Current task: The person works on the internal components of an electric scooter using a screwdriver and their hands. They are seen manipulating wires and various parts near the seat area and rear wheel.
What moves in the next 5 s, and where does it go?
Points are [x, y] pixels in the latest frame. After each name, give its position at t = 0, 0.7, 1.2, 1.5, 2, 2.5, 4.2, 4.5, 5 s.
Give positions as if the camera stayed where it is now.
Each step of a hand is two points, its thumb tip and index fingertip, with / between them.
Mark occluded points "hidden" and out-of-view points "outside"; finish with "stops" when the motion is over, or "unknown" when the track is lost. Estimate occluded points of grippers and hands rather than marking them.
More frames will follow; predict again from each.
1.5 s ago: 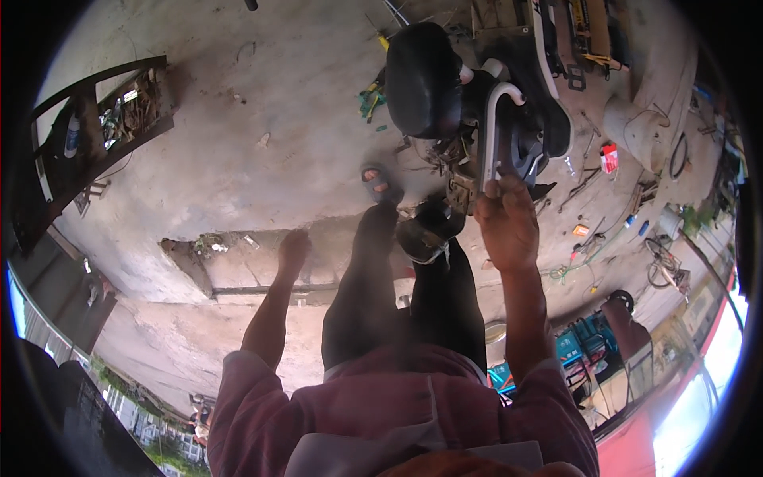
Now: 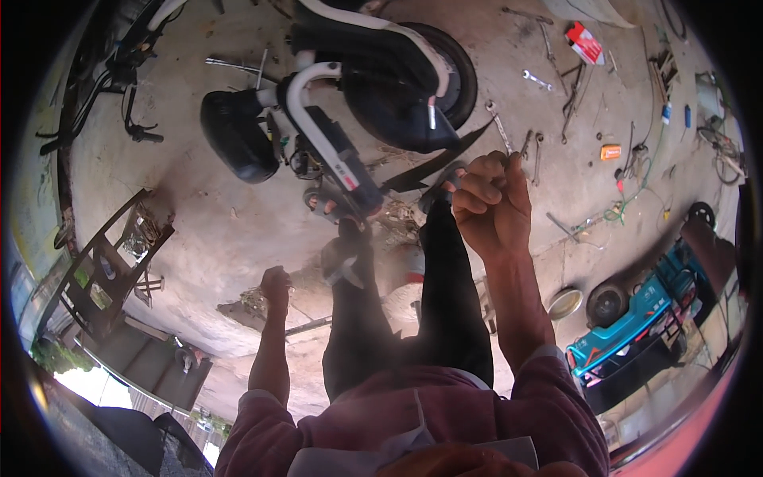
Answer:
scooter rear wheel with black tire: [439, 79] [439, 79] [439, 79] [439, 79] [439, 79] [439, 79] outside outside outside
left hand: [284, 273]/[284, 268] [428, 250]/[427, 240] [478, 251]/[477, 238] [425, 223]/[424, 218] [381, 194]/[383, 195] [418, 182]/[419, 187] [479, 41]/[473, 48] outside outside
right hand: [522, 159]/[510, 168] [494, 238]/[485, 240] [508, 230]/[497, 237] [507, 223]/[496, 232] [488, 169]/[487, 194] [527, 110]/[530, 127] [611, 7]/[616, 18] stops

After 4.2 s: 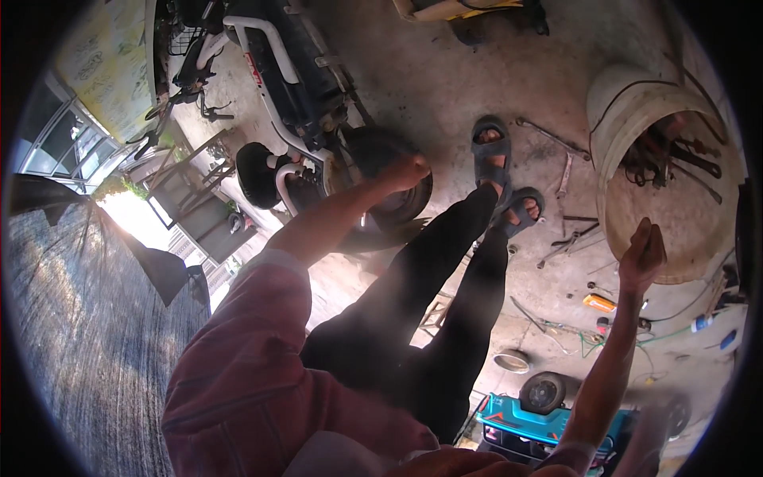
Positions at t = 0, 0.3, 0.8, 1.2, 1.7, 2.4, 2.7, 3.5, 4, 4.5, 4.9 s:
scooter rear wheel with black tire: [387, 179] [405, 176] [405, 176] [405, 176] [405, 176] [389, 179] [386, 175] [366, 176] [383, 165] [389, 177] [389, 177]
left hand: [429, 170]/[425, 172] [460, 97]/[456, 84] [485, 78]/[469, 52] [503, 83]/[494, 61] [464, 133]/[458, 123] [429, 166]/[425, 163] [426, 169]/[416, 168] [422, 203]/[416, 200] [443, 181]/[435, 178] [395, 230]/[391, 230] [376, 268]/[377, 268]
right hand: [646, 221]/[640, 239] [648, 221]/[642, 241] [650, 223]/[642, 243] [651, 226]/[645, 243] [654, 232]/[646, 247] [659, 239]/[647, 248] [659, 239]/[646, 250] [660, 245]/[647, 255] [652, 228]/[643, 244] [646, 202]/[643, 221] [632, 209]/[623, 228]

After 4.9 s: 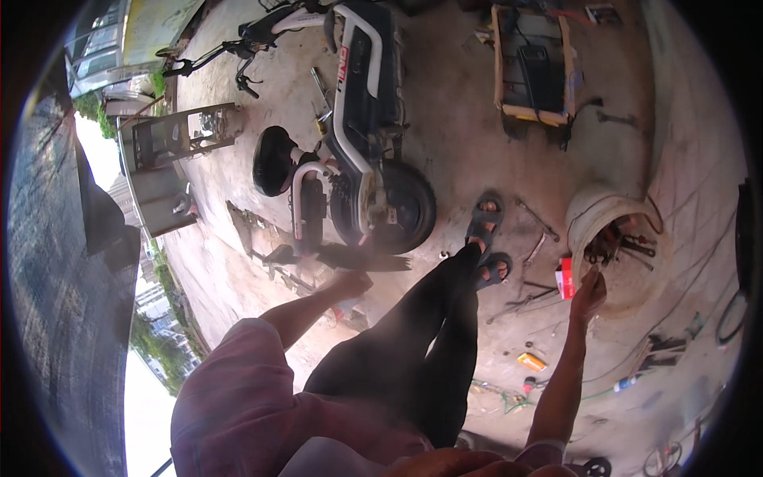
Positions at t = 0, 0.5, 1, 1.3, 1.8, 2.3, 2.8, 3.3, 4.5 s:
left hand: [367, 285]/[366, 286] [372, 282]/[370, 284] [384, 270]/[381, 271] [378, 267]/[374, 270] [348, 300]/[349, 303] [354, 331]/[358, 331] [333, 343]/[340, 346] [343, 373]/[348, 375] [314, 356]/[320, 357]
right hand: [596, 267]/[586, 281] [591, 296]/[588, 290] [563, 310]/[561, 301] [557, 321]/[549, 315] [529, 325]/[528, 311] [451, 301]/[444, 307] [325, 289]/[328, 291] [290, 289]/[294, 295] [252, 268]/[254, 272]

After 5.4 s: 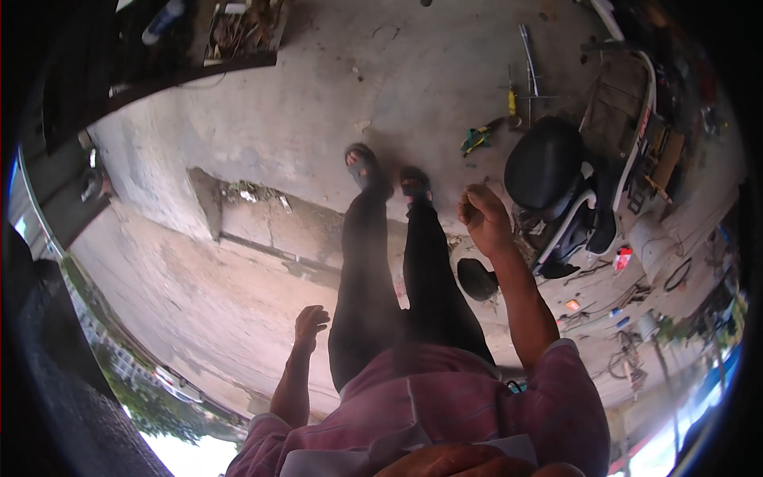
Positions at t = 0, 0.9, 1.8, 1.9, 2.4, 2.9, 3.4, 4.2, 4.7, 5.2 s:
yellow-handled screwdriver: [511, 100] [511, 100] [511, 100] hidden hidden hidden [531, 113] [635, 142] [575, 224] [562, 234]
left hand: [318, 308]/[321, 308] [377, 26]/[372, 30] [543, 98]/[541, 94] [548, 104]/[546, 100] [542, 102]/[542, 101] [506, 115]/[510, 116] [525, 115]/[527, 117] [635, 136]/[628, 140] [598, 247]/[591, 246] [543, 267]/[548, 270]
right hand: [475, 195]/[468, 190] [535, 183]/[538, 186] [511, 94]/[507, 90] [511, 109]/[509, 105] [513, 116]/[511, 113] [491, 142]/[488, 140] [488, 162]/[484, 159] [494, 182]/[492, 177] [516, 249]/[517, 243] [541, 274]/[534, 268]

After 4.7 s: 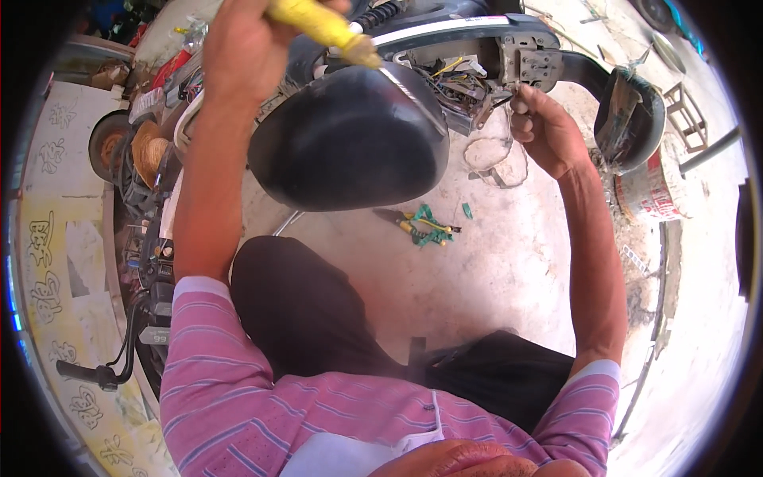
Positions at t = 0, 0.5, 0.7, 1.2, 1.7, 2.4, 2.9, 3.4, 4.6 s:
yellow-handled screwdriver: [340, 36] [372, 38] [382, 38] [417, 14] [431, 55] [438, 69] [445, 74] hidden hidden
left hand: outside [495, 6]/outside [490, 7]/outside outside [428, 69]/[431, 64] [434, 85]/[439, 80] [432, 87]/[439, 84] [428, 78]/[436, 76] [434, 79]/[438, 75]
right hand: [527, 90]/[516, 95] [518, 5]/[525, 28] [504, 5]/[504, 21] outside/[498, 3] [483, 111]/[474, 133] [479, 102]/[473, 127] [482, 102]/[475, 128] [494, 91]/[502, 104] [434, 103]/[444, 103]

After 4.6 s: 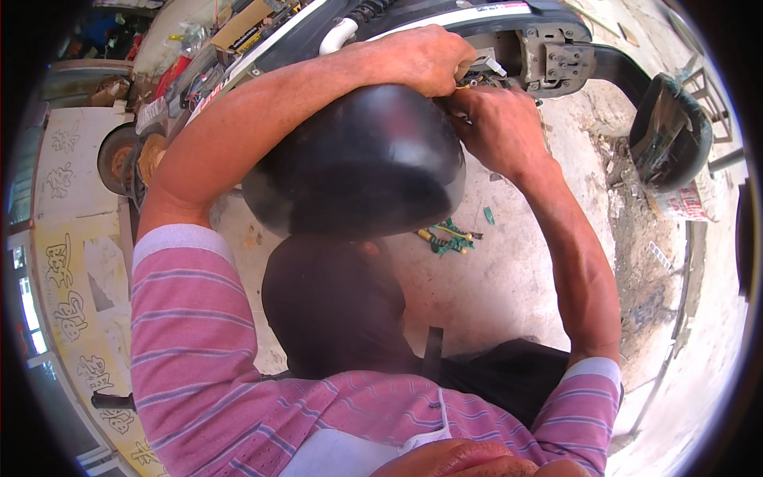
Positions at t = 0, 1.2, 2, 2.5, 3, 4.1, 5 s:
scooter controller box with wire bundle: [483, 86] [470, 106] [467, 97] [475, 95] [461, 90] [486, 102] [498, 104]
left hand: [446, 84]/[450, 77] [424, 84]/[432, 81] [429, 82]/[439, 77] [431, 83]/[440, 78] [436, 92]/[442, 81] [446, 85]/[453, 81] [450, 101]/[461, 99]
right hand: [447, 113]/[459, 111] [477, 118]/[482, 105] [479, 86]/[492, 93] [473, 115]/[482, 115] [461, 101]/[472, 98] [470, 141]/[473, 137] [470, 117]/[464, 127]

